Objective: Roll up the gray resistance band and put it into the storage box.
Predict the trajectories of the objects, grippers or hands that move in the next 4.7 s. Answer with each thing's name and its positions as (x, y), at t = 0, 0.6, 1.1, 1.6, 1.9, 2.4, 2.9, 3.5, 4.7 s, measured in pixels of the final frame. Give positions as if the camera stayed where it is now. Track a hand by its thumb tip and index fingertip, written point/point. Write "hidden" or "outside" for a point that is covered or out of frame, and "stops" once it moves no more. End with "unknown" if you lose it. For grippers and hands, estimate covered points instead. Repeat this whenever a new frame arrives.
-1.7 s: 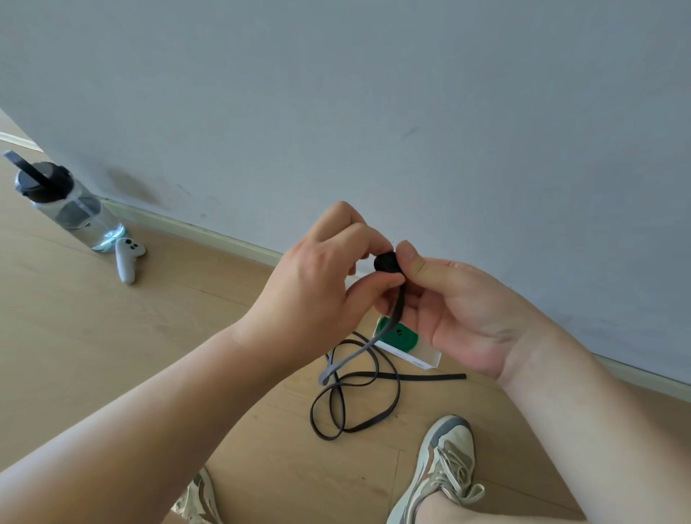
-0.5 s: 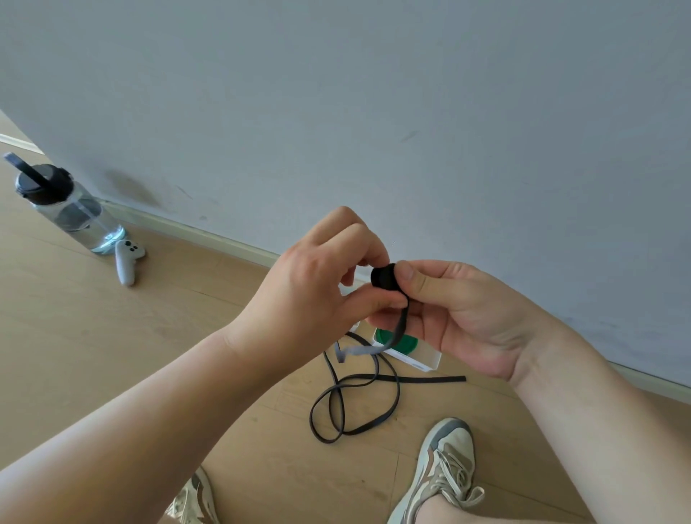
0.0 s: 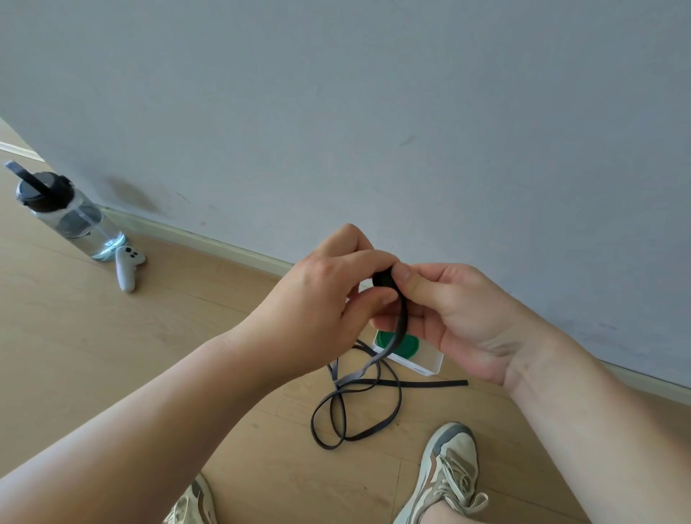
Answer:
dark gray resistance band: (385, 281) (364, 280) (368, 284) (369, 246) (372, 222) (383, 248) (377, 259) (369, 298) (375, 269)
left hand: (382, 290)/(399, 273) (352, 283)/(374, 281) (374, 300)/(380, 274) (367, 258)/(369, 254) (369, 232)/(374, 238) (365, 255)/(370, 221) (381, 273)/(384, 248) (373, 313)/(383, 298) (372, 279)/(378, 285)
right hand: (392, 269)/(369, 284) (372, 278)/(355, 291) (378, 288)/(376, 300) (385, 262)/(369, 255) (376, 249)/(357, 244) (388, 256)/(379, 256) (390, 252)/(357, 270) (375, 300)/(372, 302) (393, 271)/(385, 288)

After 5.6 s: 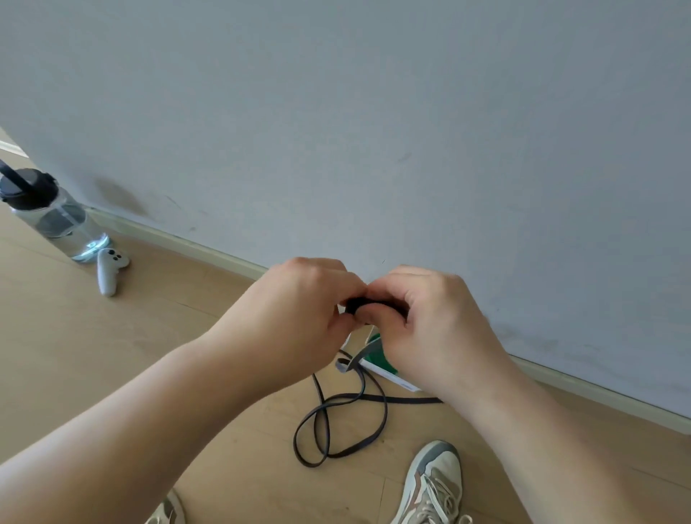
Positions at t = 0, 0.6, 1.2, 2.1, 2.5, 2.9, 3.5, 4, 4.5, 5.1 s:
dark gray resistance band: (361, 305) (377, 269) (374, 260) (374, 262) (357, 303) (371, 254) (374, 264) (359, 303) (374, 271) (370, 285)
left hand: (358, 315)/(369, 313) (381, 296)/(368, 281) (377, 286)/(366, 276) (376, 287)/(368, 271) (364, 317)/(364, 309) (366, 272)/(361, 261) (379, 284)/(372, 276) (370, 314)/(353, 308) (373, 282)/(362, 280) (371, 301)/(356, 287)
right hand: (367, 308)/(353, 310) (387, 278)/(381, 268) (401, 277)/(382, 261) (398, 284)/(387, 271) (378, 304)/(366, 305) (395, 288)/(376, 275) (393, 275)/(384, 269) (372, 311)/(360, 298) (395, 285)/(384, 274) (393, 294)/(379, 277)

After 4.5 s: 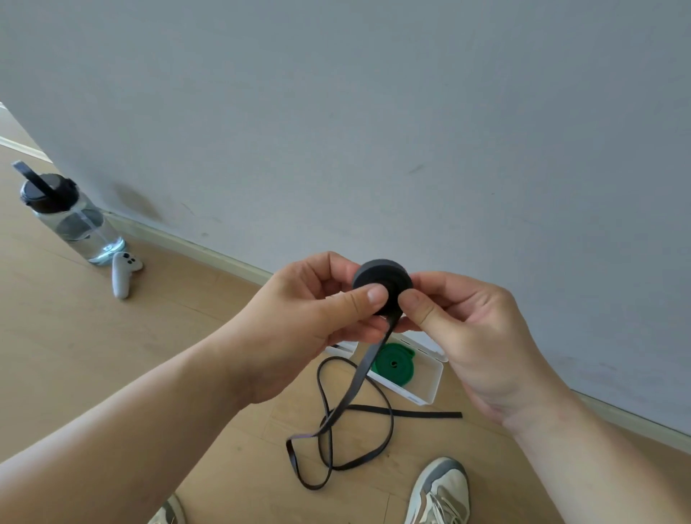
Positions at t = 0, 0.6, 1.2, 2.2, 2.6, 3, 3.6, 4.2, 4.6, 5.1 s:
dark gray resistance band: (383, 283) (380, 297) (367, 314) (368, 318) (374, 318) (366, 317) (378, 296) (376, 287) (372, 333) (379, 304)
left hand: (383, 295)/(371, 292) (379, 314)/(365, 299) (370, 323)/(369, 314) (376, 335)/(354, 324) (377, 337)/(357, 320) (376, 328)/(357, 319) (376, 307)/(365, 307) (371, 295)/(354, 291) (366, 333)/(366, 316) (370, 304)/(356, 304)
right hand: (405, 298)/(393, 287) (403, 307)/(388, 289) (386, 318)/(384, 304) (386, 321)/(378, 308) (395, 320)/(386, 311) (388, 320)/(377, 304) (402, 294)/(394, 286) (403, 308)/(388, 295) (388, 328)/(388, 319) (414, 306)/(397, 294)

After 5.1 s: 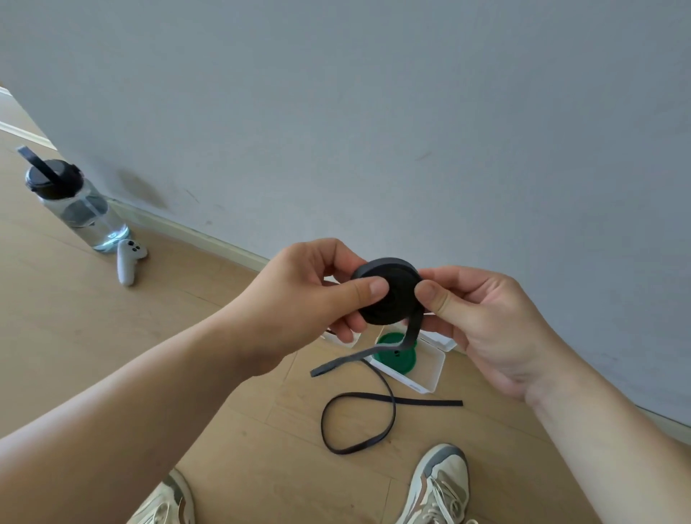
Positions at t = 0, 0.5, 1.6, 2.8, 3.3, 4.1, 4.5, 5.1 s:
dark gray resistance band: (388, 290) (376, 339) (373, 288) (373, 281) (378, 292) (374, 293) (378, 281) (375, 319)
left hand: (379, 289)/(365, 289) (377, 333)/(376, 321) (365, 283)/(355, 281) (357, 262)/(362, 275) (361, 289)/(367, 260) (359, 293)/(358, 276) (358, 275)/(352, 271) (374, 319)/(368, 315)
right hand: (422, 292)/(405, 280) (386, 312)/(380, 330) (398, 277)/(392, 263) (402, 267)/(398, 250) (412, 284)/(401, 290) (399, 286)/(395, 281) (404, 280)/(401, 260) (383, 304)/(377, 298)

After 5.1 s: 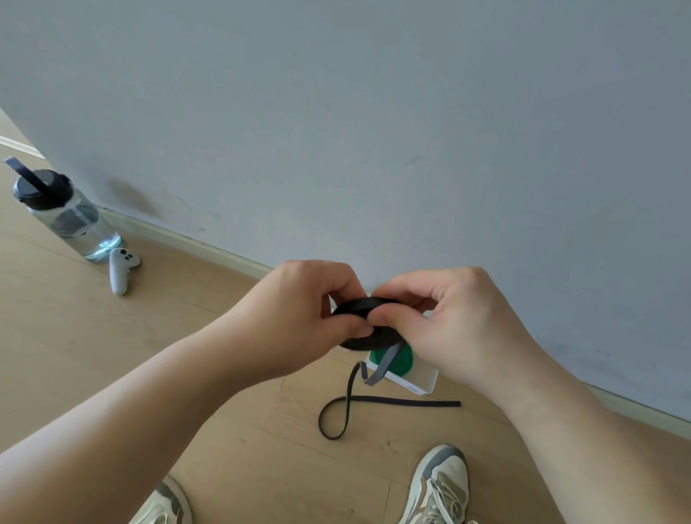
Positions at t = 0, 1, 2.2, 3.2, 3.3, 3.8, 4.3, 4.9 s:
dark gray resistance band: (368, 324) (372, 282) (362, 310) (362, 302) (362, 292) (375, 263) (368, 318) (371, 319)
left hand: (367, 324)/(361, 320) (361, 299)/(355, 288) (354, 297)/(358, 294) (352, 300)/(358, 292) (355, 288)/(352, 282) (360, 275)/(355, 273) (358, 293)/(354, 294) (363, 319)/(366, 300)
right hand: (376, 309)/(369, 303) (409, 278)/(403, 266) (385, 296)/(377, 282) (393, 286)/(382, 289) (397, 282)/(391, 271) (415, 277)/(403, 265) (387, 303)/(384, 288) (391, 302)/(376, 304)

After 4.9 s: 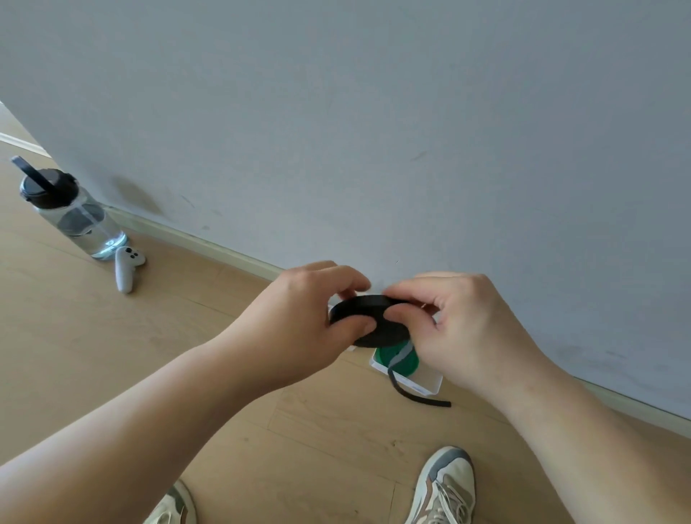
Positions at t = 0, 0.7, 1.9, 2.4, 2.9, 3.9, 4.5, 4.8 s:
dark gray resistance band: (373, 321) (378, 262) (361, 271) (362, 247) (366, 310) (374, 328) (374, 265) (373, 322)
left hand: (365, 321)/(368, 302) (344, 256)/(348, 266) (330, 246)/(335, 249) (319, 241)/(333, 249) (362, 303)/(363, 295) (365, 329)/(367, 315) (340, 251)/(338, 262) (359, 316)/(363, 277)
right hand: (394, 304)/(379, 306) (430, 272)/(414, 258) (406, 284)/(404, 269) (411, 272)/(400, 263) (389, 287)/(378, 290) (384, 310)/(370, 315) (427, 277)/(411, 261) (399, 306)/(388, 305)

